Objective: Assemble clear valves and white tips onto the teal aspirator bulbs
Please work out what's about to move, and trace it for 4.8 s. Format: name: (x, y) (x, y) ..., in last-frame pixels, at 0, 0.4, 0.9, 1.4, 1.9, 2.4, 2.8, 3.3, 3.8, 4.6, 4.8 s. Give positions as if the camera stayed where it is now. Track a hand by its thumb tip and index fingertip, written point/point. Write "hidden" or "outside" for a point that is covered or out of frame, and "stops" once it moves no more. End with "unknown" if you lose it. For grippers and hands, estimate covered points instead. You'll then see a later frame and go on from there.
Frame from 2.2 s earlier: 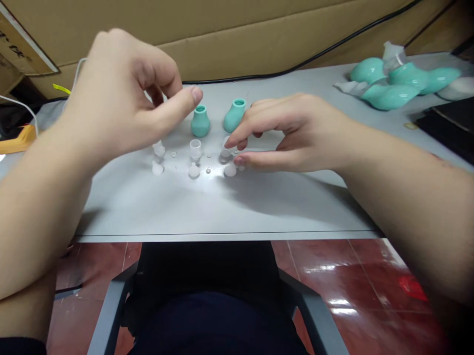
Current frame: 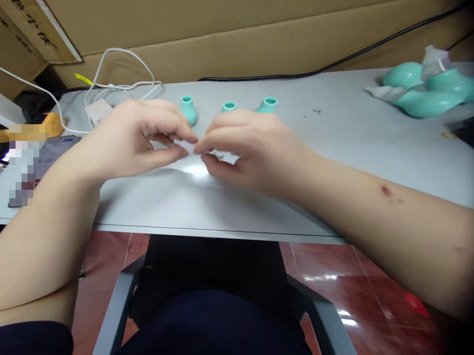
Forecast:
white cone-shaped tip: (188, 148) (205, 127) (207, 123) (207, 123) (210, 124) (211, 129) (211, 134) (210, 136) (201, 131) (210, 149) (197, 175)
left hand: (182, 152)/(193, 154) (218, 142)/(198, 126) (222, 136)/(199, 124) (219, 139)/(199, 121) (227, 140)/(200, 124) (226, 149)/(202, 126) (222, 152)/(201, 127) (220, 159)/(201, 133) (207, 156)/(200, 125) (193, 118)/(184, 111) (182, 132)/(186, 118)
right hand: (204, 150)/(197, 160) (202, 135)/(210, 132) (203, 128)/(223, 119) (202, 130)/(219, 122) (200, 127)/(220, 130) (200, 144)/(215, 120) (199, 145)/(216, 130) (197, 151)/(219, 133) (191, 138)/(215, 127) (207, 151)/(190, 154) (198, 169)/(193, 176)

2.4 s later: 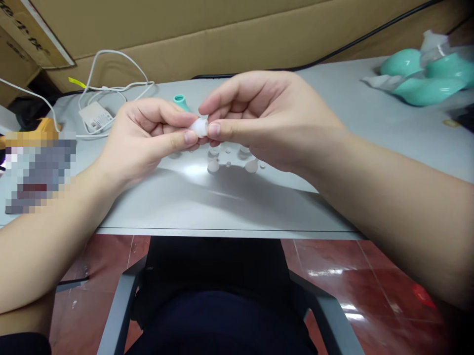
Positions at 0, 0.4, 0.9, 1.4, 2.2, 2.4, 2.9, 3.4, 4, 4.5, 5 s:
white cone-shaped tip: (200, 126) (200, 131) (200, 134) (191, 129) (202, 147) (191, 174) (189, 183) stops
clear plastic valve body: (175, 154) (175, 154) (175, 154) (175, 154) (175, 154) (175, 154) (175, 154) (171, 141) (177, 133) (179, 127) (191, 125)
left hand: (216, 147)/(193, 124) (212, 150)/(192, 125) (211, 157)/(192, 131) (198, 154)/(190, 124) (184, 117)/(175, 110) (175, 131)/(179, 118) (181, 147)/(186, 135) (175, 150)/(188, 139) (183, 143)/(196, 129) (190, 141)/(194, 121) (203, 144)/(212, 117)
right hand: (191, 142)/(204, 117) (190, 144)/(206, 128) (188, 150)/(209, 130) (180, 137)/(204, 125) (200, 149)/(183, 153) (192, 168)/(188, 175) (198, 140)/(193, 149) (201, 154)/(208, 170) (198, 157)/(201, 169) (193, 157)/(195, 166) (198, 129)/(197, 134)

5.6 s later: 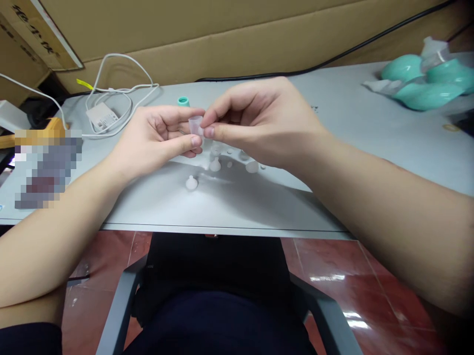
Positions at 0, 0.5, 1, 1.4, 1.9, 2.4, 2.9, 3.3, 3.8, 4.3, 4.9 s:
clear plastic valve body: (196, 128) (197, 130) (198, 132) (199, 136) (198, 128) (204, 139) (215, 127) (260, 81) (254, 92) (233, 97) (216, 109)
teal aspirator bulb: (184, 103) (184, 103) (184, 103) (184, 103) (184, 103) (184, 103) (184, 103) (184, 103) (184, 103) (185, 116) (186, 131)
left hand: (213, 146)/(210, 122) (220, 151)/(218, 118) (222, 154)/(216, 139) (224, 159)/(215, 138) (221, 153)/(211, 137) (215, 156)/(223, 92) (213, 138)/(209, 86) (173, 88)/(157, 90) (192, 117)/(178, 93) (190, 117)/(186, 109) (221, 145)/(199, 133)
right hand: (200, 131)/(202, 132) (195, 138)/(208, 127) (193, 141)/(209, 131) (190, 150)/(210, 137) (189, 146)/(196, 123) (190, 148)/(196, 134) (191, 143)/(201, 133) (204, 101)/(243, 93) (220, 110)/(237, 104) (202, 115)/(219, 109) (207, 114)/(214, 114)

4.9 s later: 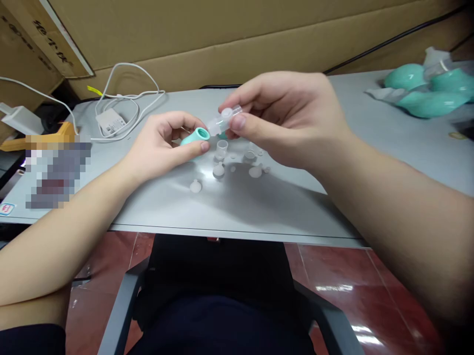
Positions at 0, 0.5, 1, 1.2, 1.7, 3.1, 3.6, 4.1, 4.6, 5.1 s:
white cone-shaped tip: (196, 185) (196, 185) (196, 185) (196, 185) (196, 185) (196, 185) (196, 185) (204, 163) (218, 140) (218, 141)
clear plastic valve body: (224, 120) (218, 126) (219, 130) (219, 135) (217, 134) (213, 130) (200, 129) (200, 138) (204, 143) (206, 143)
teal aspirator bulb: (195, 138) (190, 140) (188, 140) (189, 143) (186, 141) (183, 137) (177, 133) (180, 140) (182, 146) (182, 147)
left hand: (225, 150)/(205, 138) (231, 149)/(210, 141) (225, 143)/(209, 146) (228, 151)/(211, 148) (227, 146)/(208, 148) (216, 145)/(212, 139) (199, 140)/(192, 136) (195, 147)/(193, 145) (195, 155)/(196, 150) (204, 152)/(199, 151)
right hand: (214, 122)/(219, 121) (209, 132)/(214, 126) (205, 142)/(216, 135) (211, 145)/(215, 141) (204, 148)/(214, 143) (204, 138)/(204, 137) (195, 191)/(196, 188) (209, 159)/(211, 168) (206, 141)/(221, 141) (210, 142)/(214, 144)

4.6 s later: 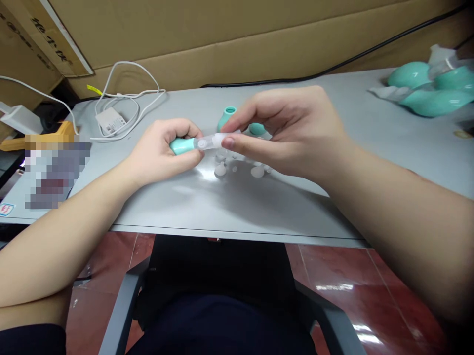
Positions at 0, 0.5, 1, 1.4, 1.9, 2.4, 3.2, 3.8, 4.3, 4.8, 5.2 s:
white cone-shaped tip: (220, 140) (220, 140) (220, 143) (220, 144) (218, 139) (210, 117) (191, 86) (197, 85) stops
clear plastic valve body: (205, 143) (207, 142) (208, 145) (209, 147) (207, 142) (195, 121) (191, 103) (197, 101) stops
teal aspirator bulb: (183, 146) (184, 146) (186, 149) (188, 150) (187, 148) (176, 130) (195, 123) (201, 117) stops
left hand: (196, 155)/(197, 150) (206, 152)/(200, 150) (207, 152)/(202, 151) (208, 154)/(203, 152) (208, 149)/(204, 148) (196, 131)/(202, 125) (202, 122)/(192, 90) (220, 125)/(214, 95) (224, 172)/(221, 173) (211, 169)/(215, 175) (209, 169)/(214, 174)
right hand: (208, 141)/(223, 141) (212, 142)/(216, 144) (208, 147)/(220, 150) (211, 149)/(222, 151) (212, 141)/(219, 147) (230, 124)/(219, 116) (240, 148)/(234, 161) (243, 150)/(237, 159) (240, 168)/(237, 175) (240, 165)/(239, 175) (238, 162)/(236, 171)

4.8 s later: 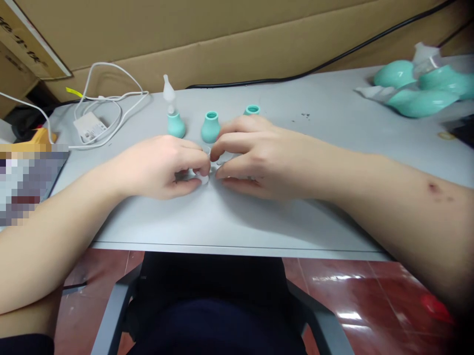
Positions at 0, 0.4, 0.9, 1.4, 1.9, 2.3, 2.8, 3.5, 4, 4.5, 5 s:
white cone-shaped tip: (204, 177) (202, 177) (202, 177) (208, 163) (216, 152) (216, 144) (216, 143) (218, 150) (218, 148) (216, 151) (217, 152)
small translucent valve disc: hidden hidden (217, 176) (220, 161) (224, 148) (224, 139) (223, 138) hidden hidden hidden hidden
left hand: (193, 177)/(197, 183) (191, 177)/(196, 182) (189, 174)/(190, 184) (205, 173)/(196, 163) (227, 166)/(219, 148) (232, 154)/(222, 142) (237, 156)/(222, 141) (231, 165)/(221, 146) (236, 167)/(220, 143) (231, 175)/(222, 150) (224, 166)/(222, 156)
right hand: (222, 172)/(223, 182) (220, 169)/(221, 177) (220, 172)/(221, 179) (218, 156)/(223, 165) (210, 149)/(221, 153) (206, 137)/(225, 142) (207, 138)/(220, 142) (218, 157)/(231, 151) (211, 161)/(234, 151) (208, 168)/(227, 151) (208, 168)/(225, 144)

